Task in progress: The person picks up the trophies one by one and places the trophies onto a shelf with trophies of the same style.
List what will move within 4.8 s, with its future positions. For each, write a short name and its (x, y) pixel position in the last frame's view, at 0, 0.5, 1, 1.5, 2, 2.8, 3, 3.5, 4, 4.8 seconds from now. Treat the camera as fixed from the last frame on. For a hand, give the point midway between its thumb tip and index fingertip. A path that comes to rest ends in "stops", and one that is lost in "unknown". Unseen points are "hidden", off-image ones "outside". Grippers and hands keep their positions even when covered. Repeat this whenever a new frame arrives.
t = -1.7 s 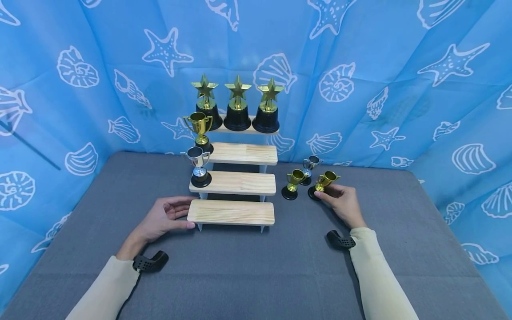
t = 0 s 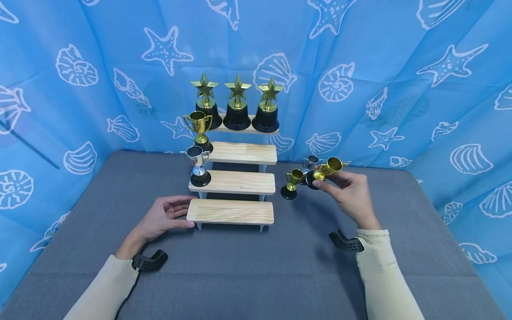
small gold cup trophy: (323, 172) (315, 174) (305, 174) (287, 160) (260, 149) (242, 143) (240, 142) (237, 138) stops
right hand: (321, 176) (313, 177) (302, 177) (284, 164) (259, 154) (243, 152) (241, 150) (238, 145) (235, 143) (235, 141)

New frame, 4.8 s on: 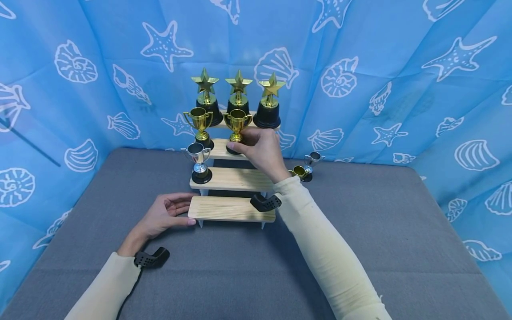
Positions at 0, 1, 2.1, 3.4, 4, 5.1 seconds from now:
right hand: (236, 138) (240, 139) (275, 147) (308, 163) (307, 168) (299, 180)

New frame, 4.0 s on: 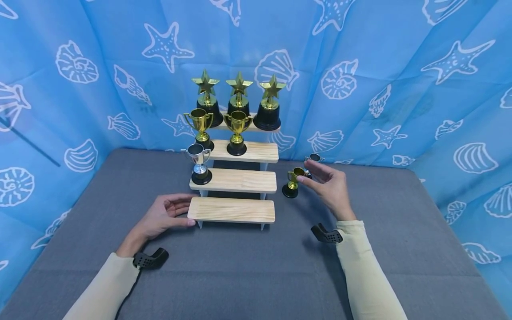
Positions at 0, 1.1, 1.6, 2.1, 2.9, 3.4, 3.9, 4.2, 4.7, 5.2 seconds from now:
small gold cup trophy: (294, 182) (293, 182) (293, 182) (292, 182) (293, 182) (294, 180) (296, 173) (299, 169) (302, 168) (302, 165)
right hand: (307, 169) (299, 181) (295, 184) (294, 186) (295, 186) (295, 185) (296, 177) (297, 172) (299, 169) (298, 168)

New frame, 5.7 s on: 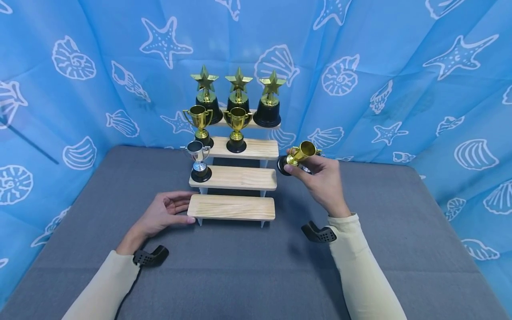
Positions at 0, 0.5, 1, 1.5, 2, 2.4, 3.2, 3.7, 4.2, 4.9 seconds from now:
small gold cup trophy: (297, 157) (285, 142) (276, 135) (274, 134) (272, 134) stops
right hand: (292, 159) (280, 145) (272, 140) (271, 139) (269, 140) (269, 141) (268, 140) (268, 140) (268, 139) (274, 137)

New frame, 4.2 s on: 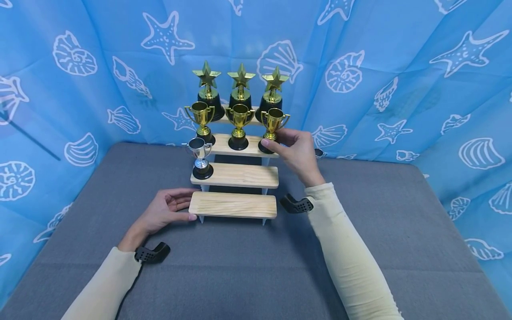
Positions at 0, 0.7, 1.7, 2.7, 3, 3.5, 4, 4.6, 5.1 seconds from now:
small silver cup trophy: (318, 154) (318, 154) (318, 154) (318, 154) (318, 154) (318, 154) (318, 154) (318, 154) (309, 163)
right hand: (270, 136) (276, 135) (303, 147) (325, 145) (333, 144) (335, 147) (327, 151) (322, 155) (313, 161)

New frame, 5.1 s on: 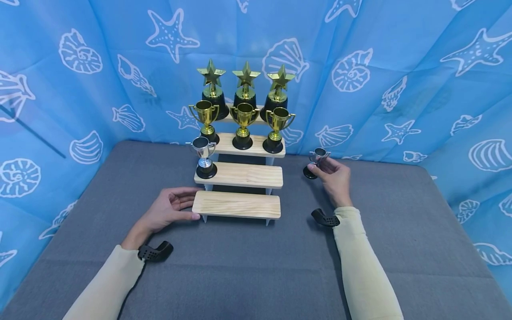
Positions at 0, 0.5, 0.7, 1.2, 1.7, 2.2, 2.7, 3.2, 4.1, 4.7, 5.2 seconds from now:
small silver cup trophy: (314, 164) (316, 163) (315, 163) (315, 163) (316, 163) (317, 162) (319, 155) (319, 147) (315, 145) (297, 152) (269, 159)
right hand: (318, 161) (318, 164) (318, 164) (317, 166) (317, 167) (318, 164) (320, 158) (320, 151) (316, 149) (299, 156) (273, 164)

